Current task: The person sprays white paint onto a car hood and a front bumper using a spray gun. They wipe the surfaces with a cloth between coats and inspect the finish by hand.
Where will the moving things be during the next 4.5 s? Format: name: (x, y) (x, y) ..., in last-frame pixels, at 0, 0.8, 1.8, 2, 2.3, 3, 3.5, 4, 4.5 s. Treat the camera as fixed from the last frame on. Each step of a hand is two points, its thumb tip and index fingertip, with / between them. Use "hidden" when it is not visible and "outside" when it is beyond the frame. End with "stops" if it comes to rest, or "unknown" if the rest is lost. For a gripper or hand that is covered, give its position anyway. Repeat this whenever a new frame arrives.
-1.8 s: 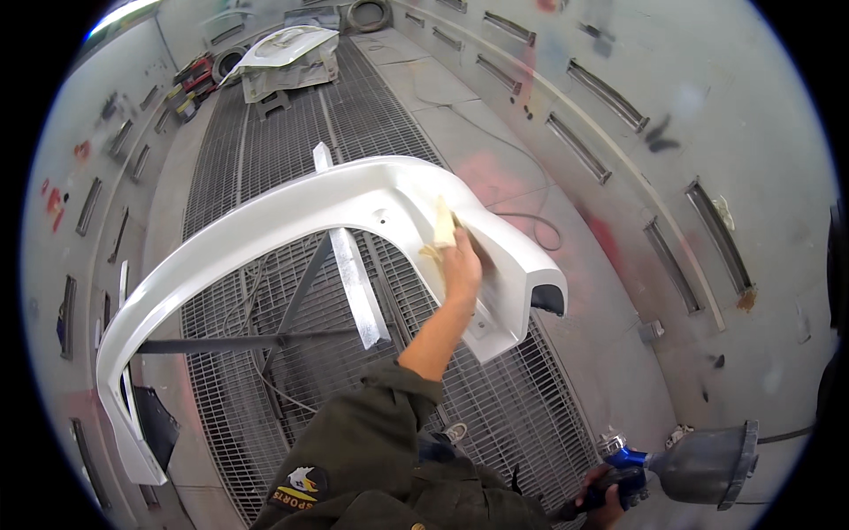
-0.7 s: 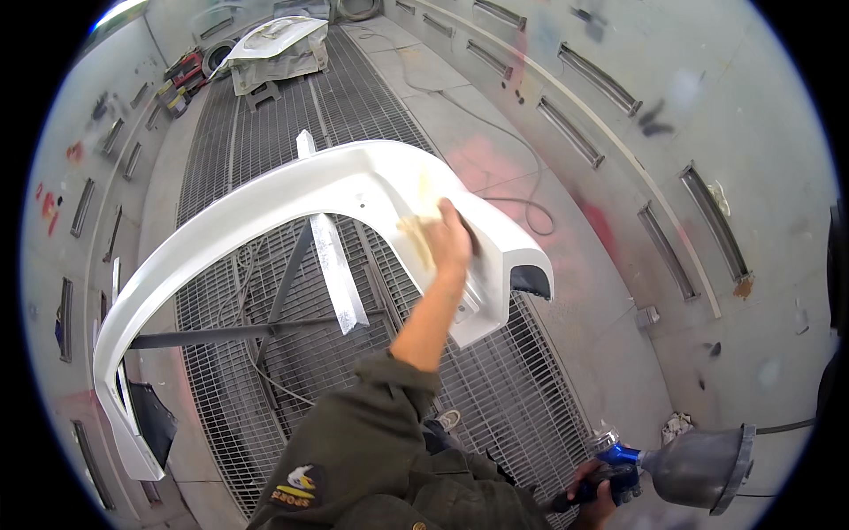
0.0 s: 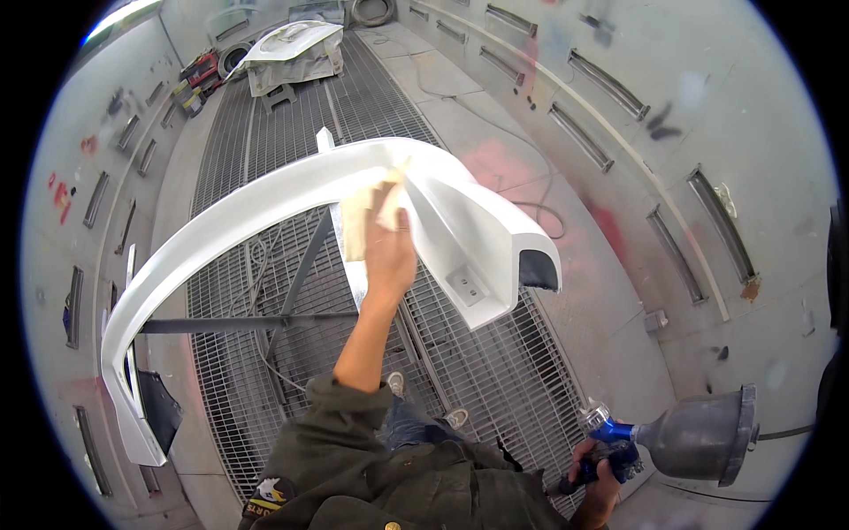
pale yellow wiping cloth: (365, 215) (446, 292) (378, 421) (345, 444) (286, 515) outside outside outside outside
blue spray gun with grey cup: (643, 437) (640, 451) (569, 407) (526, 399) (300, 441) outside hidden outside outside
left hand: (405, 221)/(401, 207) (484, 307)/(478, 300) (364, 423)/(373, 411) (334, 450)/(339, 436) (277, 515)/(282, 512) outside outside outside outside
right hand: (605, 462)/(614, 422) (606, 473)/(619, 433) (537, 432)/(537, 417) (486, 428)/(485, 411) (302, 471)/(299, 457) outside unknown

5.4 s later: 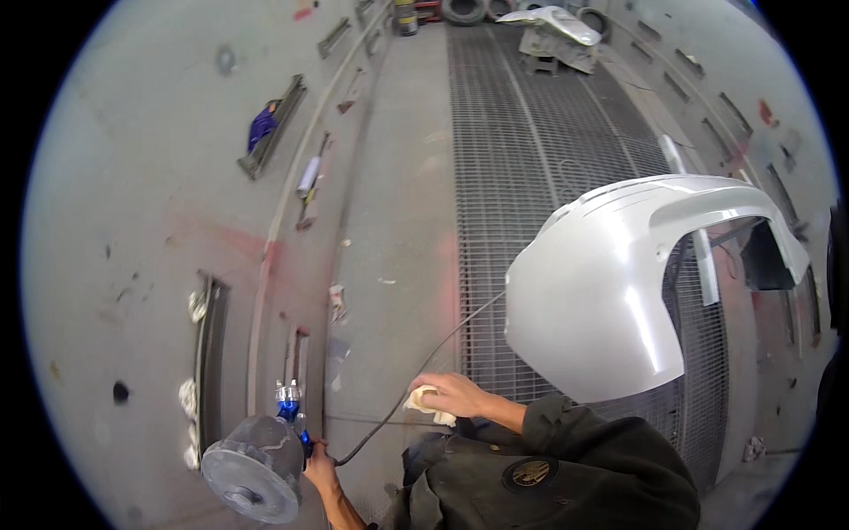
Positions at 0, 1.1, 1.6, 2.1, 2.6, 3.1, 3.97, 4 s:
blue spray gun with grey cup: (276, 444) (362, 149) (410, 78) (460, 54) (462, 32) (450, 24) (446, 6) (444, 5)
dark air hose: (411, 384) (500, 124) (515, 77) (515, 57) (506, 34) hidden hidden hidden
left hand: (319, 446)/(319, 448) (358, 165)/(360, 165) (412, 95)/(414, 94) (448, 68)/(449, 68) (453, 43)/(454, 43) (447, 31)/(448, 31) (448, 11)/(449, 11) (447, 10)/(448, 10)
right hand: (423, 403)/(416, 393) (423, 184)/(423, 193) (478, 97)/(474, 107) (501, 56)/(498, 67) (494, 39)/(493, 48) (493, 27)/(489, 30) (480, 4)/(481, 6) (478, 5)/(479, 6)

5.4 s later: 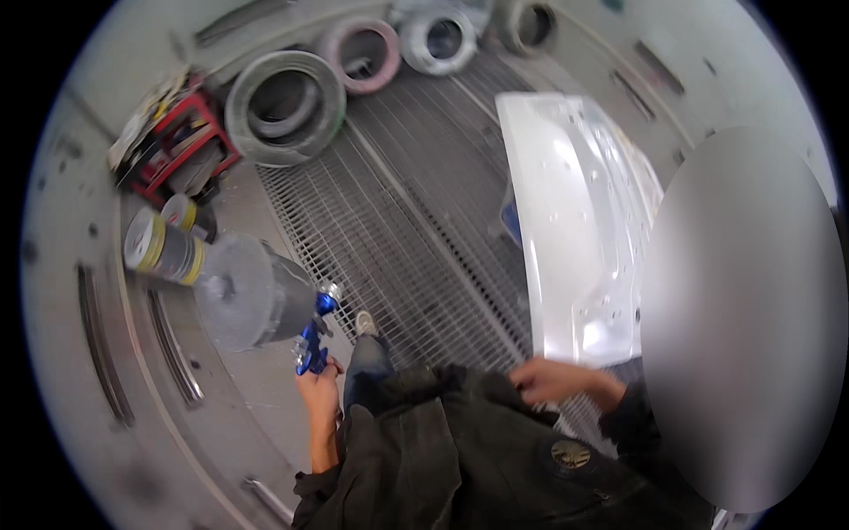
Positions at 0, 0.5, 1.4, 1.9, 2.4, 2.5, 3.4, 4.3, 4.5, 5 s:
blue spray gun with grey cup: (289, 311) (354, 116) (512, 109) (502, 73) hidden (718, 377) (373, 409) (464, 219) (447, 144) (462, 57)
dark air hose: hidden (320, 223) (485, 152) (484, 75) (382, 103) (372, 127) (350, 167) (332, 130) (327, 126) (357, 98)
left hand: (329, 369)/(330, 364) (348, 176)/(353, 173) (436, 86)/(455, 87) (387, 69)/(439, 66) (341, 118)/(341, 124) (345, 127)/(344, 129) (365, 133)/(362, 130) (316, 108)/(306, 111) (294, 118)/(290, 121) (290, 106)/(287, 109)
right hand: (513, 395)/(505, 393) (358, 155)/(395, 128) (479, 71)/(496, 85) (473, 72)/(497, 91) (785, 279)/(780, 341) (625, 305)/(653, 373) (364, 358)/(365, 360) (435, 199)/(442, 204) (419, 137)/(430, 139) (440, 70)/(467, 66)

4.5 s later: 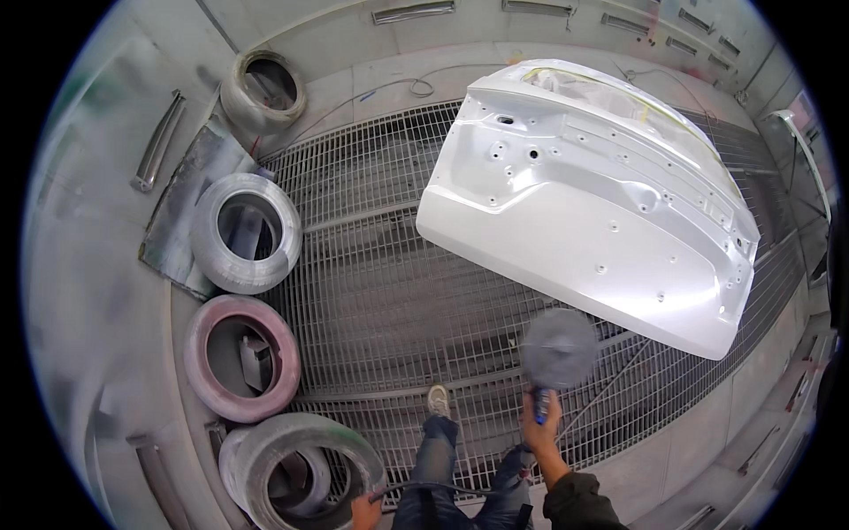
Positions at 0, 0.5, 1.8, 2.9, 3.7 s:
blue spray gun with grey cup: (550, 371) (373, 256) (747, 382) (617, 262) (481, 180)
dark air hose: (444, 486) (387, 424) (644, 467) (484, 445) (380, 379)
left hand: (383, 496)/(380, 496) (344, 481)/(342, 480) (557, 480)/(552, 474) (371, 429)/(369, 424) (320, 440)/(315, 440)
right hand: (527, 400)/(536, 389) (386, 300)/(396, 260) (731, 390)/(730, 391) (602, 305)/(616, 287) (465, 211)/(468, 212)

